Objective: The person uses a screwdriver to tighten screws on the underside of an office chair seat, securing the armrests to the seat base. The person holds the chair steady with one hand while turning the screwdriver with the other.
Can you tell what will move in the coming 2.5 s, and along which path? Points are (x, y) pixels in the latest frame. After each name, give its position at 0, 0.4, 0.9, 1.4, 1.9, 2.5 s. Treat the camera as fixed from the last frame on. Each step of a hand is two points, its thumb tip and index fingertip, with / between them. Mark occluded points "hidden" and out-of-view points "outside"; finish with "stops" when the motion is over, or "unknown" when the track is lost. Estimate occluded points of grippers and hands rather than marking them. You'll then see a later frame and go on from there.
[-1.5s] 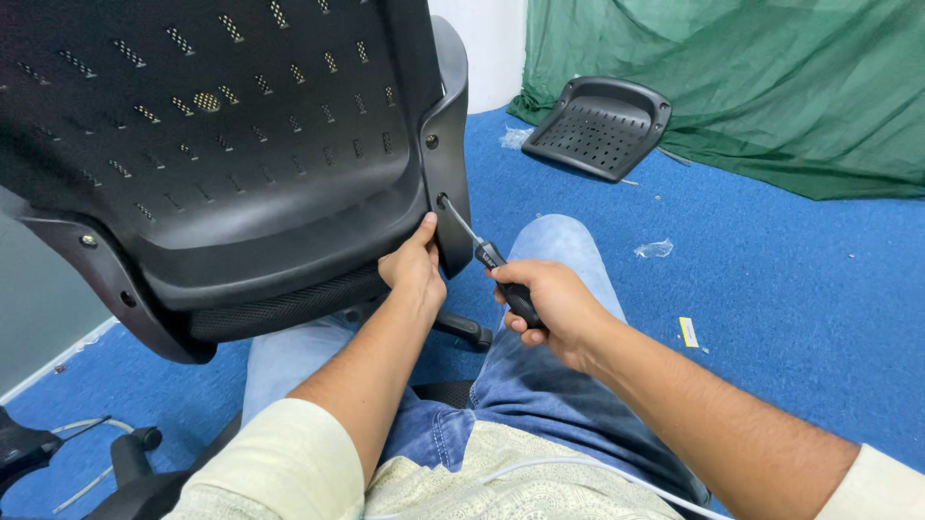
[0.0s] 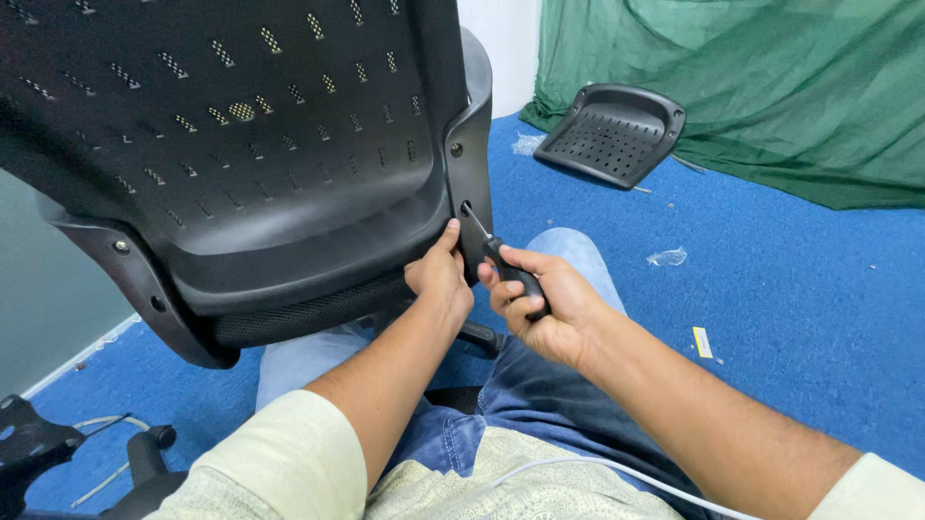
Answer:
right hand: (507, 250)/(495, 268) (506, 273)/(497, 263) (500, 255)/(489, 267) (520, 262)/(521, 268) (506, 269)/(507, 293) (507, 263)/(511, 289)

